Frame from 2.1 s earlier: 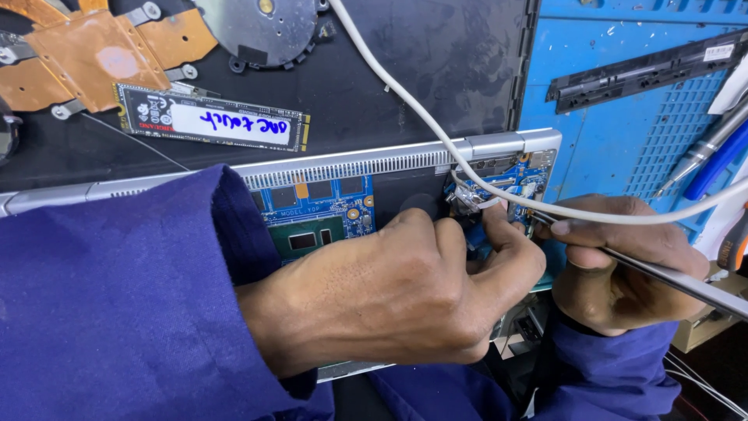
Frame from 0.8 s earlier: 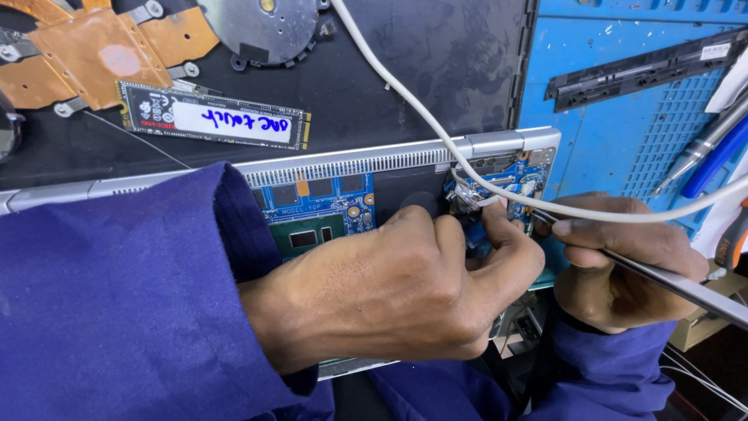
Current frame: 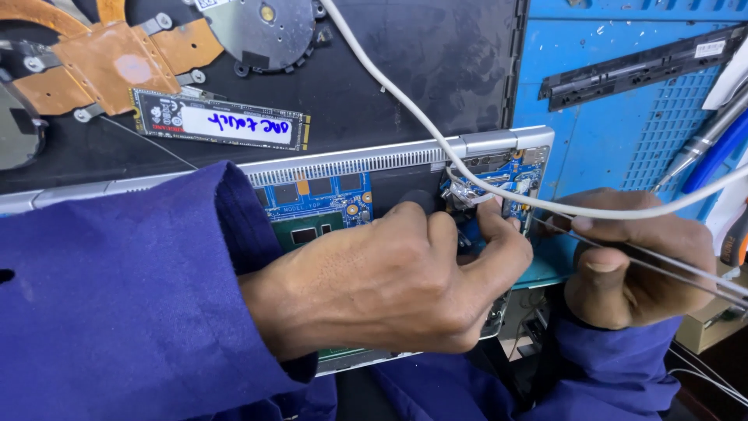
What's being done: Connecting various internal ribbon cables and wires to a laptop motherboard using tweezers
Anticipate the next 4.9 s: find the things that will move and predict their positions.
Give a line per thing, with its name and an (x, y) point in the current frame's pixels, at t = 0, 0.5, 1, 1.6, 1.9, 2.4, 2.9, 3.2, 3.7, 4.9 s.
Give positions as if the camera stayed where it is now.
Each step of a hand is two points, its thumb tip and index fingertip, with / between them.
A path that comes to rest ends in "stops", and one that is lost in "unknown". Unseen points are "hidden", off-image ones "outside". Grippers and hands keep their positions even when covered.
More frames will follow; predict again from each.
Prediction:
metal tweezers: (649, 260) (696, 269) (682, 268) (659, 278) (679, 274) (626, 264) (614, 253) (616, 252) (608, 254) (603, 250)
long white cable: (442, 141) (442, 141) (442, 141) (485, 169) (503, 141) (513, 101) (533, 140) stops
thin white wire with connector: (479, 199) (477, 207) (477, 206) (476, 210) (493, 209) (522, 208) hidden hidden hidden hidden
left hand: (483, 252)/(459, 222) (512, 269)/(529, 218) (512, 261)/(521, 223) (552, 267)/(537, 230) (529, 232)/(542, 203) (468, 184)/(519, 184) (485, 196)/(509, 224) (533, 200)/(549, 219) (471, 191)/(540, 199) (488, 185)/(520, 207)
right hand: (593, 255)/(592, 221) (598, 252)/(599, 213) (601, 250)/(609, 210) (568, 259)/(574, 216) (597, 254)/(596, 207) (593, 219)/(579, 204) (562, 210)/(576, 195) (565, 207)/(582, 194) (550, 214)/(562, 199) (547, 210)/(550, 198)

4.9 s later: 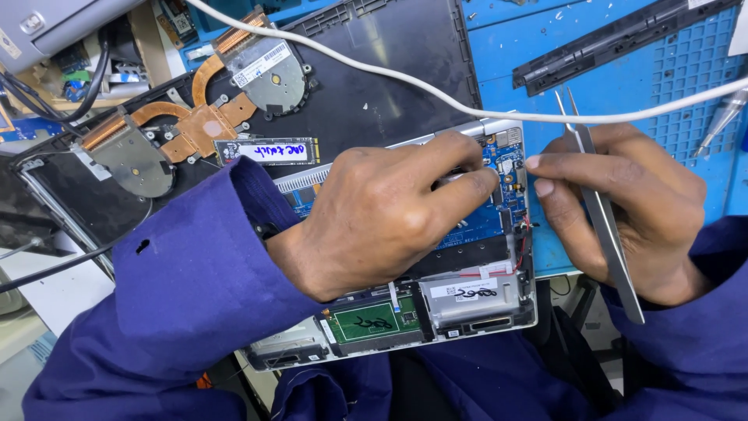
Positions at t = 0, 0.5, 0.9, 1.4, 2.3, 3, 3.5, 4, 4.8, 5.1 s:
metal tweezers: (598, 207) (601, 207) (600, 207) (604, 211) (606, 215) (606, 216) (607, 218) (616, 230) stops
left hand: (456, 158)/(483, 172) (465, 161)/(492, 173) (478, 169)/(492, 177) (470, 157)/(515, 153) (470, 170)/(511, 154) (475, 169)/(511, 161) (468, 173)/(507, 172) (494, 187)/(510, 191) (484, 178)/(499, 182) (488, 175)/(504, 179)
right hand: (537, 176)/(536, 165) (539, 175)/(538, 164) (540, 176)/(538, 167) (540, 186)/(541, 169) (540, 184)/(542, 167) (541, 188)/(545, 169) (540, 182)/(541, 160) (555, 197)/(551, 174) (558, 192)/(550, 177) (557, 190)/(549, 175)

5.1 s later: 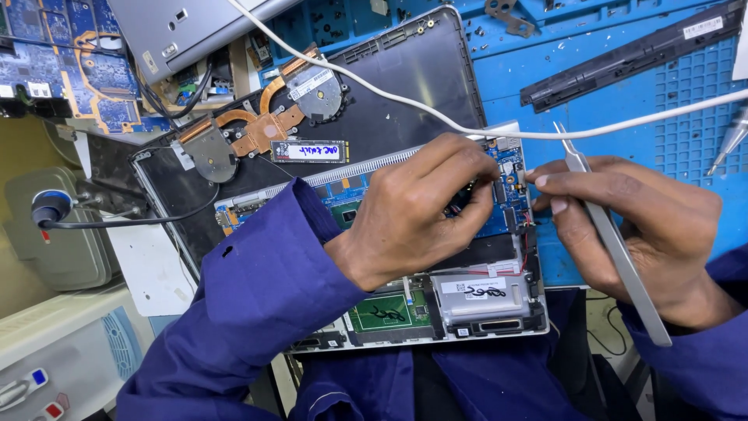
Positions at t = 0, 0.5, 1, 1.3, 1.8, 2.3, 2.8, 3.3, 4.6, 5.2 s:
metal tweezers: (608, 233) (610, 233) (601, 237) (615, 233) (631, 250) (622, 248) (613, 250) (616, 253) (540, 231) (523, 225)
long white cable: (470, 130) (470, 130) (470, 130) (470, 130) (470, 130) (470, 130) (470, 130) (470, 130) (456, 142) (429, 143)
thin white wire with connector: hidden hidden hidden (481, 172) (483, 172) (484, 172) (482, 172) (484, 176) (468, 190) (448, 173)
left hand: (482, 174)/(493, 175) (483, 171)/(496, 176) (488, 173)/(502, 169) (488, 170)/(495, 167) (487, 169)/(496, 164) (488, 172)/(494, 166) (487, 173)/(490, 167) (484, 183)/(502, 159) (480, 240)/(436, 181) (406, 181)/(427, 175)
right hand: (551, 194)/(542, 180) (553, 197)/(545, 181) (550, 199)/(537, 192) (557, 213)/(551, 158) (547, 211)/(558, 194) (539, 209)/(546, 193) (531, 213)/(536, 200) (532, 213)/(534, 198) (482, 194)/(506, 200) (476, 188)/(479, 194)

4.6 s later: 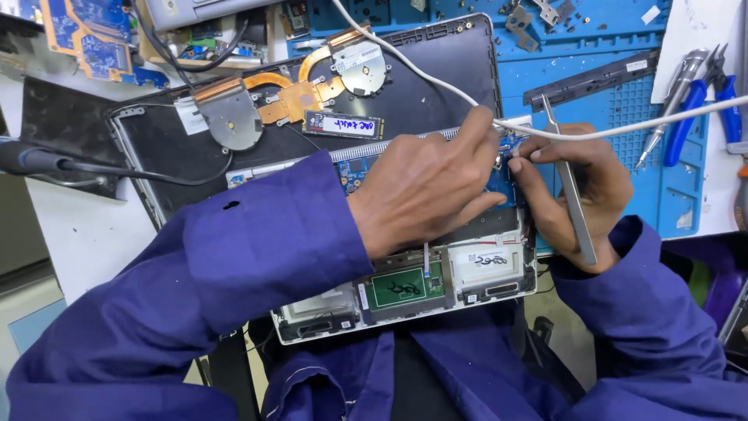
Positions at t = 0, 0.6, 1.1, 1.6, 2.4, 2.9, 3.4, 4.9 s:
metal tweezers: (568, 182) (559, 176) (539, 183) (591, 171) (517, 163) (513, 167) (508, 166) (521, 168)
long white cable: (486, 115) (484, 106) (484, 106) (476, 115) (458, 103) (461, 108) (464, 110) (467, 115)
thin white wire with connector: (505, 152) (499, 132) (497, 140) (495, 146) hidden hidden hidden hidden
left hand: (506, 199)/(476, 145) (462, 138)/(484, 133) (462, 126)/(455, 159) (447, 125)/(455, 138) (449, 131)/(438, 133) (447, 130)/(437, 133) (445, 133)/(437, 136) (456, 125)/(448, 130)
right hand: (514, 157)/(542, 159) (513, 150)/(520, 153) (502, 155)/(500, 157) (544, 145)/(549, 152) (480, 150)/(478, 144) (477, 160)/(477, 146) (472, 157)/(473, 146) (487, 157)/(487, 149)

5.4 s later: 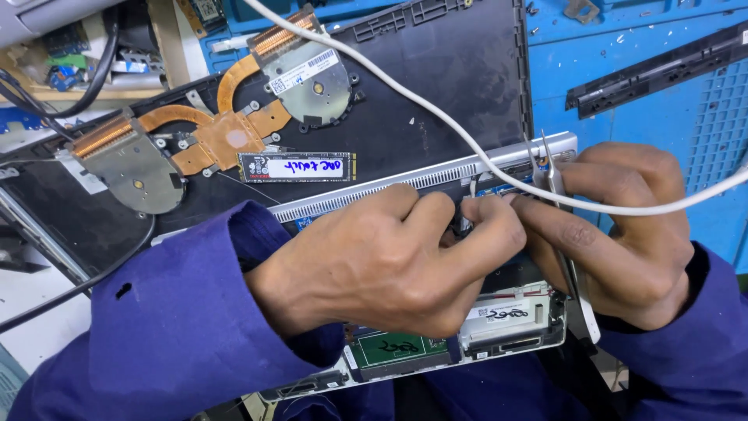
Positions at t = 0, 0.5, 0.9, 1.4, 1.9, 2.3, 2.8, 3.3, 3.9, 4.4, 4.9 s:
metal tweezers: (565, 237) (570, 234) (572, 234) (575, 233) stops
left hand: (469, 235)/(452, 234) (480, 239)/(456, 233) (480, 239)/(468, 224) (480, 243)/(472, 230) (485, 240)/(473, 230) (481, 238)/(472, 230) (485, 243)/(476, 227) (479, 236)/(465, 232) (482, 238)/(470, 235) (481, 239)/(469, 234) (483, 229)/(469, 222)
right hand: (519, 232)/(516, 208) (521, 228)/(517, 205) (522, 228)/(518, 208) (529, 215)/(522, 201) (539, 221)/(522, 207) (538, 222)/(519, 206) (535, 215)/(525, 201) (536, 215)/(521, 203) (535, 221)/(521, 205) (535, 218)/(522, 205) (524, 210)/(523, 197)

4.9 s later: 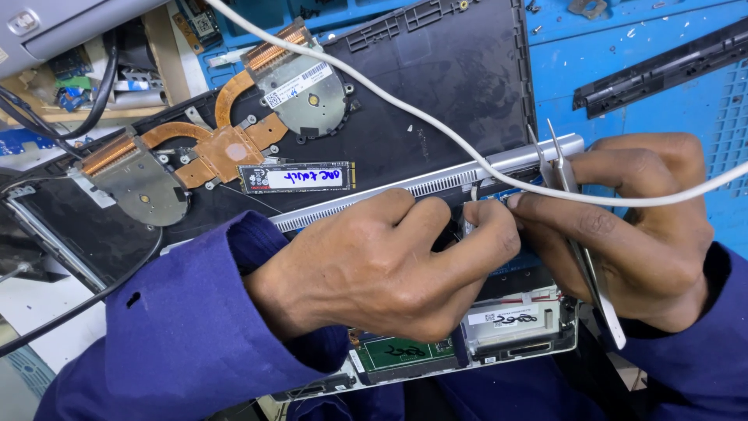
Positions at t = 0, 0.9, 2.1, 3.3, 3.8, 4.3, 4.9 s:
metal tweezers: (580, 234) (579, 235) (649, 282) (644, 298) (698, 249) (693, 227) (694, 227)
thin white wire with connector: (500, 199) (502, 200) (510, 208) (515, 205) (513, 209) (519, 211) (527, 213)
left hand: (473, 241)/(462, 231) (483, 252)/(453, 238) (478, 250)/(458, 224) (455, 221)/(437, 226) (455, 224)/(431, 231) (465, 198)/(515, 200) (460, 219)/(474, 254)
right hand: (524, 214)/(521, 201) (516, 219)/(519, 198) (542, 264)/(536, 227) (528, 254)/(525, 237) (664, 248)/(645, 222) (649, 226)/(659, 192) (635, 218)/(665, 186)

